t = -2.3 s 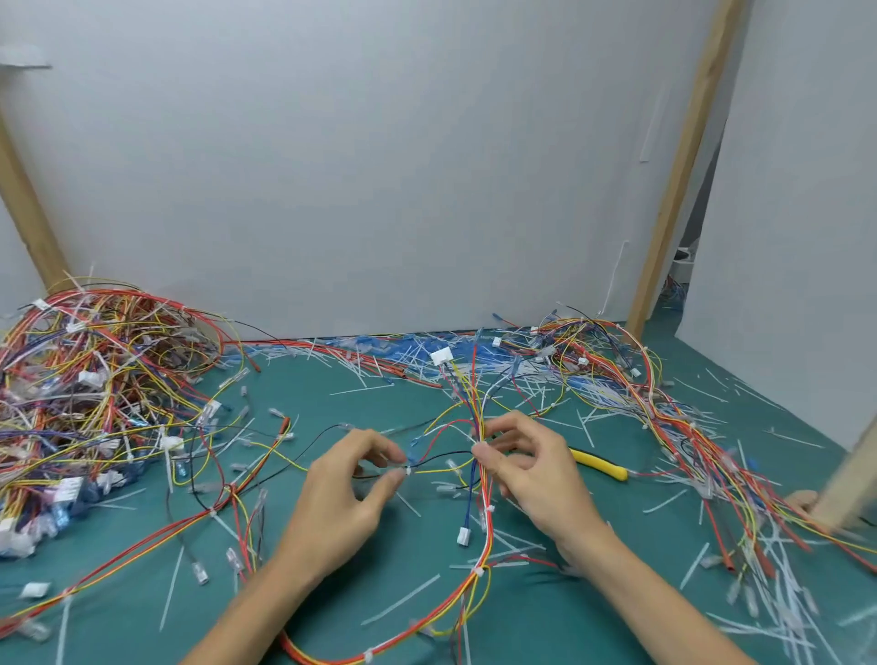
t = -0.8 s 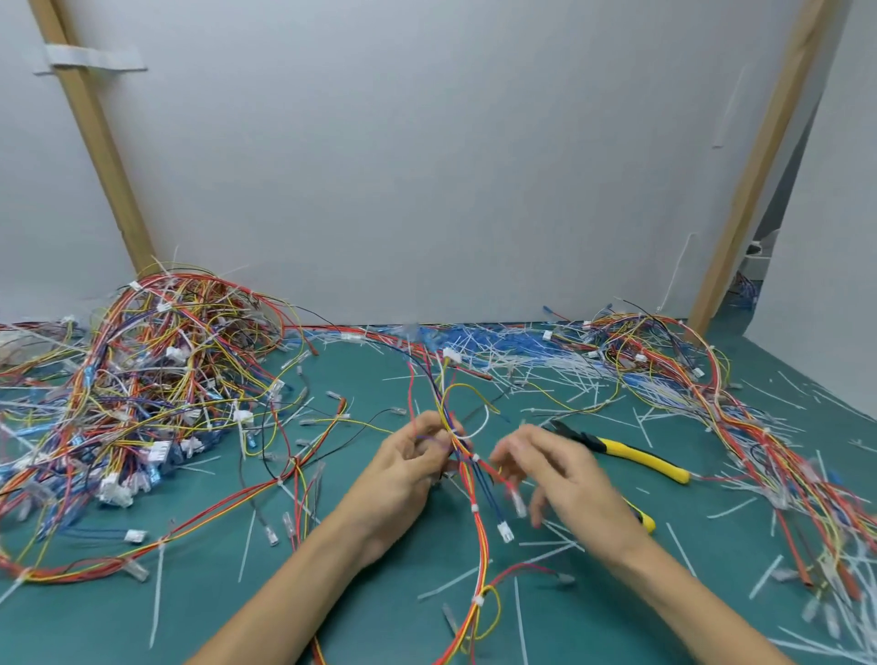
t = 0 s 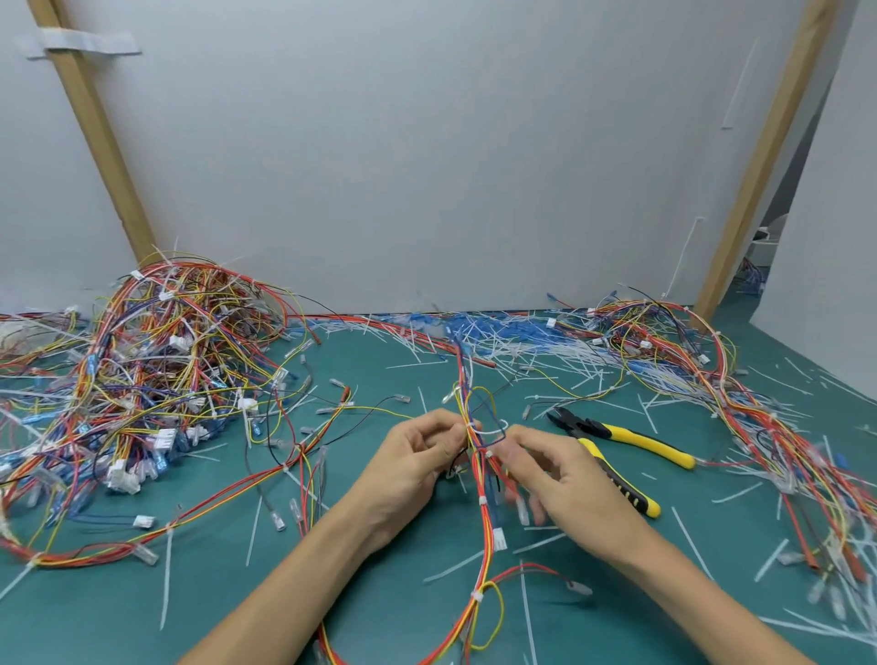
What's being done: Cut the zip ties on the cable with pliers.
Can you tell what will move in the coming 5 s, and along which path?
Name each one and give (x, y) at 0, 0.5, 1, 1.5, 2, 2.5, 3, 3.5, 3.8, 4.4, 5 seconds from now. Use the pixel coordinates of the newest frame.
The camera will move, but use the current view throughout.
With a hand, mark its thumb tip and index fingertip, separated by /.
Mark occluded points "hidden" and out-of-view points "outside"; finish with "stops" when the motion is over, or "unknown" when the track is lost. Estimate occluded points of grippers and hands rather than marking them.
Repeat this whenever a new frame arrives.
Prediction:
multicolored wire harness: (485, 528) (516, 516) (533, 465) (546, 449) (516, 426) (532, 423) (535, 420) (544, 423) (557, 432) (556, 263) (451, 335)
left hand: (478, 430)/(480, 435) (457, 413)/(463, 400) (549, 488)/(545, 502) (551, 471)/(553, 477) (497, 429)/(525, 454) (496, 432)/(531, 439) (447, 394)/(506, 440) (497, 440)/(504, 474) (501, 465)/(504, 499) (500, 425)/(512, 431) (464, 399)/(491, 415)
right hand: (489, 445)/(492, 472) (507, 436)/(490, 431) (536, 412)/(531, 414) (557, 400)/(550, 409) (570, 383)/(568, 382) (610, 375)/(608, 376) (659, 381)/(654, 379) (654, 380)/(646, 377) (650, 360)/(633, 355) (617, 47)/(609, 42) (486, 248)/(497, 222)

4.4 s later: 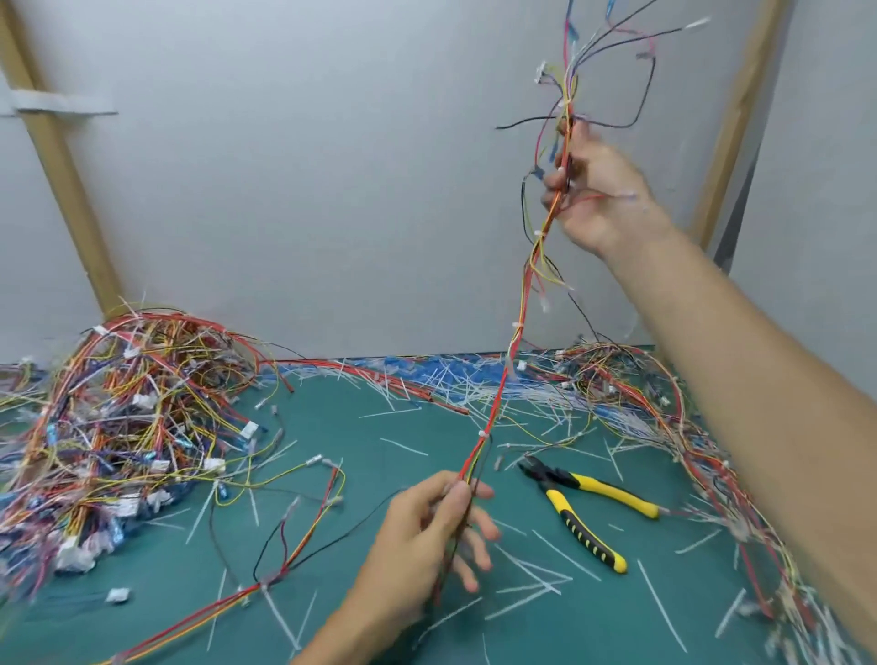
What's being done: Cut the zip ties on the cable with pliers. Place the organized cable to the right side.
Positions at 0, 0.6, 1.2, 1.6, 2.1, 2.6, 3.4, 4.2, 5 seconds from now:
multicolored wire harness: (519, 329) (422, 396) (528, 474) (512, 484) (479, 452) (479, 440) (485, 440) (613, 369) hidden
left hand: (470, 489)/(482, 492) (435, 462)/(462, 474) (515, 552)/(493, 567) (417, 437)/(424, 429) (404, 367)/(403, 369) (409, 351)/(410, 358) (370, 334)/(375, 330) (485, 288)/(494, 284) (337, 484)/(353, 471)
right hand: (568, 136)/(560, 134) (454, 311)/(465, 287) (449, 336)/(440, 351) (430, 376)/(432, 374) (433, 362)/(417, 358) (449, 360)/(449, 363) (478, 470)/(472, 454) (690, 419)/(671, 399) (419, 527)/(402, 495)

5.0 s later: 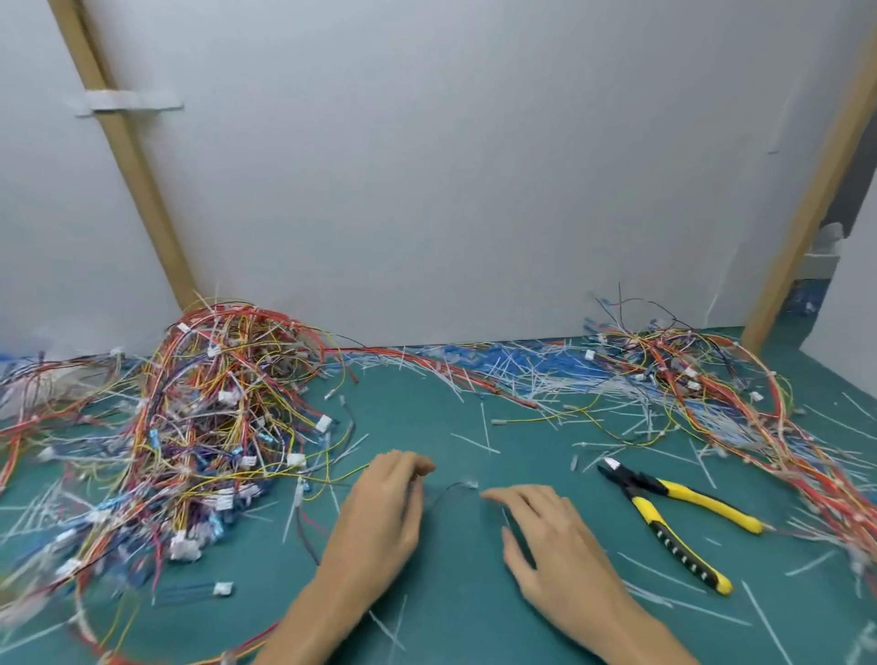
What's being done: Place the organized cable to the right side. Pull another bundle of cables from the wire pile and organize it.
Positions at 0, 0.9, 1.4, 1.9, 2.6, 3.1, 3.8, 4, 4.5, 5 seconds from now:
multicolored wire harness with long zip ties: (206, 658) outside (364, 506) (385, 450) (491, 374) (524, 324) (541, 305) (529, 323) (515, 323) (558, 435)
left hand: (417, 486)/(432, 474) outside (485, 444)/(492, 474) (504, 418)/(508, 392) (392, 485)/(383, 492) (380, 461)/(387, 467) (421, 468)/(435, 452) (400, 455)/(431, 455) (371, 414)/(397, 419) (456, 325)/(452, 344)
right hand: (502, 533)/(482, 499) (517, 548)/(497, 526) (529, 541)/(535, 585) (439, 410)/(439, 427) (531, 327)/(512, 345) (561, 280)/(535, 304) (574, 256)/(543, 272) (561, 278)/(527, 293) (561, 305)/(542, 319) (488, 361)/(470, 342)

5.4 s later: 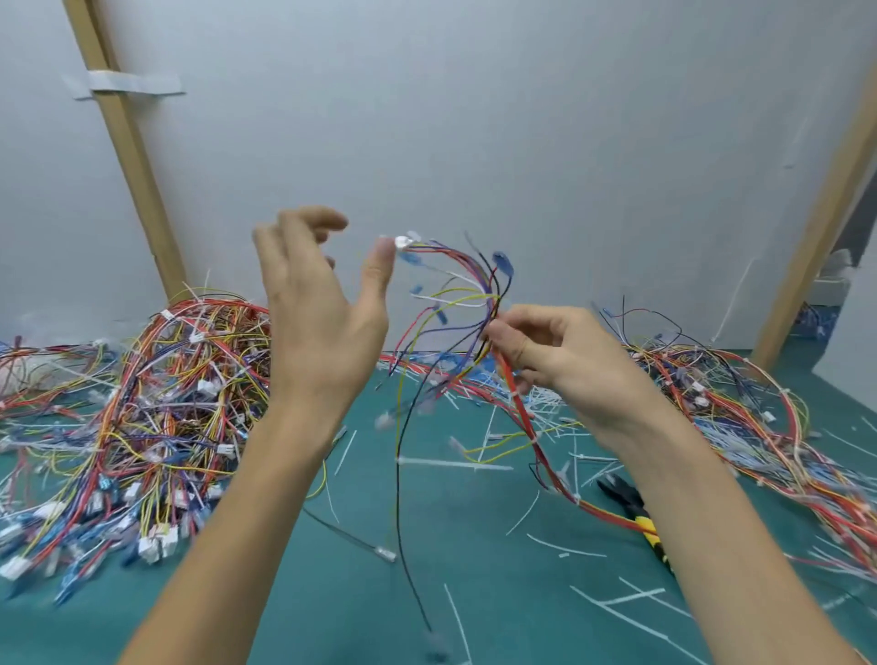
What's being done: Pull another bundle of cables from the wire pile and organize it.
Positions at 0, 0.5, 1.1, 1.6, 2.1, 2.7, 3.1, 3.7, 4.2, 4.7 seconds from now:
multicolored wire harness with long zip ties: (528, 425) (613, 364) (559, 434) (513, 443) (523, 448) (557, 443) (554, 449) (558, 506) (561, 494) (557, 497)
left hand: (385, 236)/(348, 222) (397, 177)/(427, 243) (341, 262)/(343, 288) (439, 349)/(426, 363) (400, 345)/(391, 382) (374, 343)/(379, 349) (373, 326)/(368, 343) (427, 328)/(429, 353) (443, 361)/(422, 342) (395, 320)/(391, 347)
right hand: (487, 330)/(482, 342) (642, 199)/(644, 153) (521, 324)/(525, 333) (519, 317)/(484, 327) (507, 347)/(511, 347) (550, 364)/(557, 357) (548, 368)/(556, 363) (440, 343)/(445, 352) (449, 358)/(453, 368) (465, 372)/(471, 378)

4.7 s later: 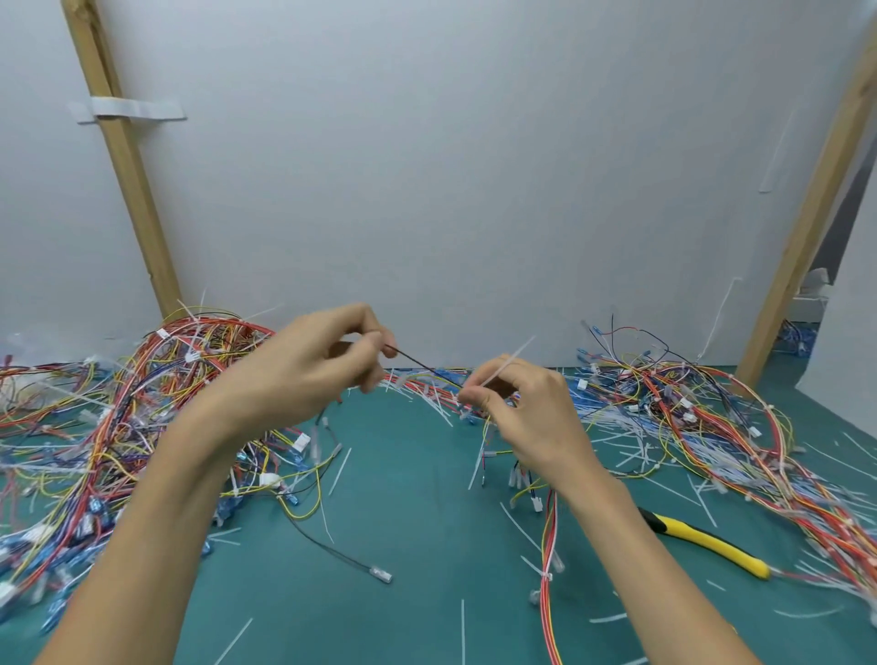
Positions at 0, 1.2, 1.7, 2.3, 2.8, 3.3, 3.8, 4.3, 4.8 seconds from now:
multicolored wire harness with long zip ties: (551, 514) (528, 478) (531, 484) (525, 480) (538, 485) (535, 487) (560, 529) (580, 524) (529, 471)
left hand: (393, 341)/(388, 368) (445, 365)/(447, 386) (361, 278)/(379, 291) (364, 336)/(373, 308) (420, 393)/(427, 396) (449, 388)/(463, 378) (459, 368)/(449, 379) (457, 377)/(448, 400) (437, 373)/(423, 396)
right hand: (459, 391)/(466, 396) (460, 377)/(461, 386) (467, 397)/(473, 399) (452, 397)/(457, 392) (428, 437)/(465, 387) (463, 375)/(449, 419) (467, 382)/(482, 398) (538, 358)/(553, 372) (509, 372)/(521, 363)

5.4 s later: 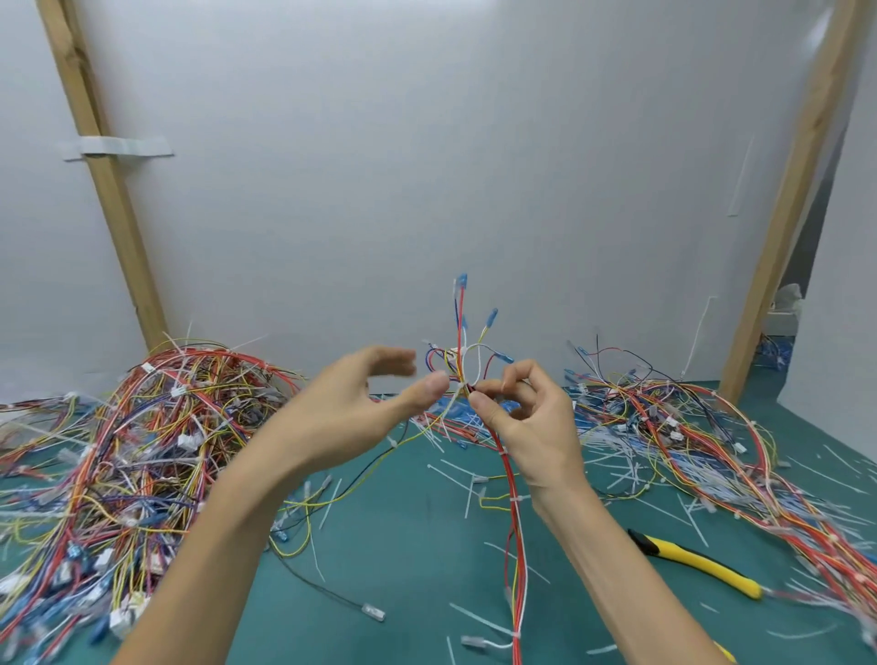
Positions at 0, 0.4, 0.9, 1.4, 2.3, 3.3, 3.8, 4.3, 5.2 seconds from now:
multicolored wire harness with long zip ties: (513, 494) (450, 481) (394, 485) (456, 662) (463, 664) outside outside outside outside
left hand: (454, 373)/(430, 358) (392, 329)/(412, 328) (430, 277)/(439, 295) (458, 493)/(464, 506) (455, 502)/(464, 492) (494, 528)/(496, 505) (492, 529)/(493, 498) (525, 575)/(523, 527) (537, 561)/(524, 554)
right hand: (469, 396)/(502, 392) (444, 392)/(459, 375) outside/(309, 661) (544, 517)/(541, 561) (529, 549)/(519, 548) (526, 549)/(519, 557) (504, 575)/(495, 569) (532, 535)/(533, 542) (527, 536)/(523, 537)

